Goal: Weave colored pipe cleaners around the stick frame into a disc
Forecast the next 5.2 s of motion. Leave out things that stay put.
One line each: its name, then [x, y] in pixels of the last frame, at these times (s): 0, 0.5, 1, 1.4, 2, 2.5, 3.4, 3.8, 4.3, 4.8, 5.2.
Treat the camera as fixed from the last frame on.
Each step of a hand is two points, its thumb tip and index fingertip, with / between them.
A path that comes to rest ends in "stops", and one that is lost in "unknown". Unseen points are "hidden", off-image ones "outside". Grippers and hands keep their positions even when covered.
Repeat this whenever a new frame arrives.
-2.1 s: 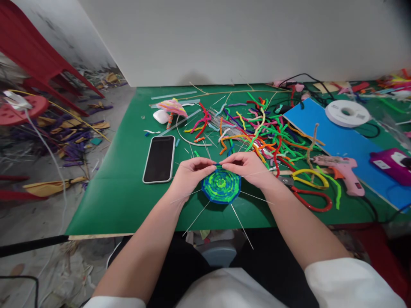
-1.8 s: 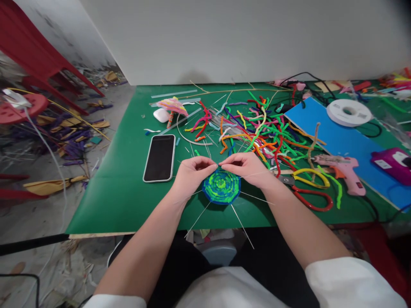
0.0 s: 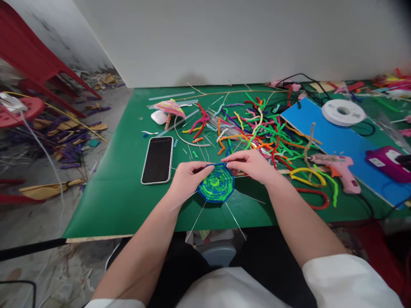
green and blue woven disc on stick frame: [216, 182] [215, 184] [216, 190] [215, 192] [216, 194] [215, 188] [217, 191] [215, 187] [215, 188] [218, 183] [219, 185]
right hand: [226, 166]/[221, 163] [229, 169]/[226, 169] [230, 174]/[228, 174] [233, 168]/[223, 166] [228, 176]/[224, 174] [225, 173]/[223, 171] [222, 176]/[223, 175] [226, 173]/[223, 167] [224, 172]/[224, 171] [223, 170]/[224, 167] [223, 170]/[223, 166]

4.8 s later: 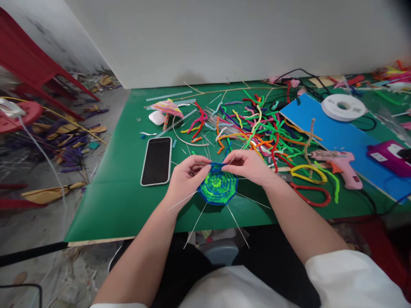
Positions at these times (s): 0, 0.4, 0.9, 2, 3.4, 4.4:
green and blue woven disc on stick frame: [218, 183] [219, 185] [219, 186] [218, 189] [216, 182] [197, 170]
left hand: [212, 167]/[211, 163] [213, 167]/[209, 170] [213, 168]/[210, 168] [217, 172]/[215, 172] [210, 168]/[214, 163] [181, 181]/[185, 172]
right hand: [222, 170]/[223, 167] [222, 170]/[222, 165] [223, 176]/[224, 179] [220, 173]/[219, 173] [225, 166]/[226, 167] [255, 169]/[252, 174]

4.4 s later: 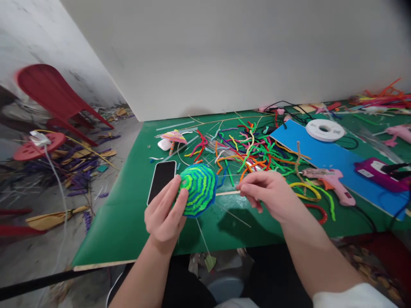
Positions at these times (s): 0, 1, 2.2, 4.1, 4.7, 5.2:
green and blue woven disc on stick frame: [198, 190] [211, 193] [189, 179] [190, 179] [179, 176] [192, 193]
scissors with red and yellow handles: [304, 199] [304, 199] [304, 199] [308, 178] [295, 188] hidden
left hand: [185, 199]/[189, 192] [196, 200]/[208, 197] [185, 187]/[177, 171] [188, 177]/[185, 168] [177, 174]/[174, 165] [188, 186]/[190, 175]
right hand: [244, 188]/[243, 192] [227, 191]/[236, 200] [234, 187]/[231, 194] [295, 190]/[293, 190] [311, 159]/[295, 221] unknown

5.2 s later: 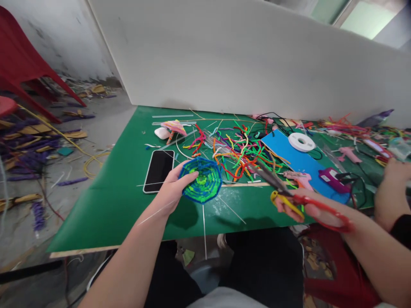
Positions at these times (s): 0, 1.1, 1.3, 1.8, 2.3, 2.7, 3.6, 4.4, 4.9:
green and blue woven disc on stick frame: [201, 179] [209, 184] [210, 184] [210, 185] [209, 187] [208, 188] [208, 191] [208, 190] [205, 183]
scissors with red and yellow handles: hidden [260, 202] [258, 201] [259, 202] [257, 201] [260, 203] [261, 202] [259, 197] [253, 181]
left hand: [199, 172]/[199, 163] [205, 177]/[206, 167] [205, 177]/[207, 166] [206, 178]/[207, 167] [205, 176]/[206, 169] [205, 176]/[206, 169] [204, 179]/[206, 171] [205, 179]/[207, 173] [204, 174]/[204, 171]

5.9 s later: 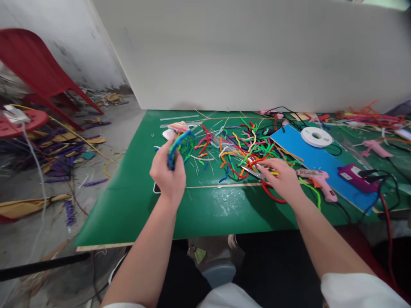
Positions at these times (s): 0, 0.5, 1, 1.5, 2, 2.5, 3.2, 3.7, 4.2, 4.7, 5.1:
green and blue woven disc on stick frame: [182, 148] [229, 181] [232, 185] [231, 185] [234, 186] [231, 185] [232, 187] [235, 189] [230, 186] stops
scissors with red and yellow handles: [266, 175] [279, 179] stops
left hand: [180, 153]/[175, 139] [227, 177]/[225, 172] [231, 180]/[231, 174] [231, 181]/[231, 175] [233, 181]/[233, 174] [230, 180]/[230, 169] [229, 180]/[227, 170] [231, 181]/[230, 171] [227, 178]/[225, 168] stops
right hand: [262, 168]/[259, 165] [245, 169]/[243, 167] [246, 173]/[246, 173] [242, 173]/[243, 172] [241, 172]/[240, 171] [239, 172]/[237, 169] [235, 172]/[237, 170] [233, 171]/[235, 170] [235, 171]/[237, 171] [234, 175]/[235, 173] [234, 174]/[238, 175]

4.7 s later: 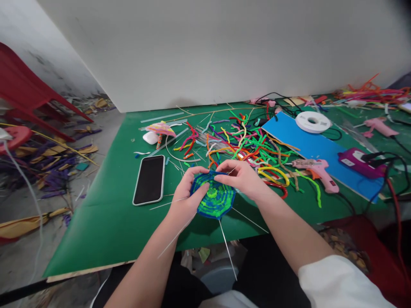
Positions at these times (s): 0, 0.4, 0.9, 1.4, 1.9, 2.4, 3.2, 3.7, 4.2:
green and blue woven disc on stick frame: [214, 194] [214, 194] [203, 184] [204, 184] [213, 157] [209, 155] [224, 181] [224, 179] [209, 167]
left hand: [208, 184]/[207, 173] [208, 185]/[207, 173] [198, 178]/[194, 163] [195, 194]/[200, 178] [181, 173]/[176, 154] [198, 172]/[201, 171] [206, 191]/[209, 194] [203, 186]/[206, 181] [195, 173]/[202, 164]
right hand: [215, 179]/[217, 175] [215, 178]/[221, 178] [227, 171]/[221, 159] [222, 181]/[212, 189] [226, 165]/[226, 165] [222, 168]/[222, 169] [239, 166]/[233, 166] [239, 166]/[237, 170] [226, 190]/[212, 183]

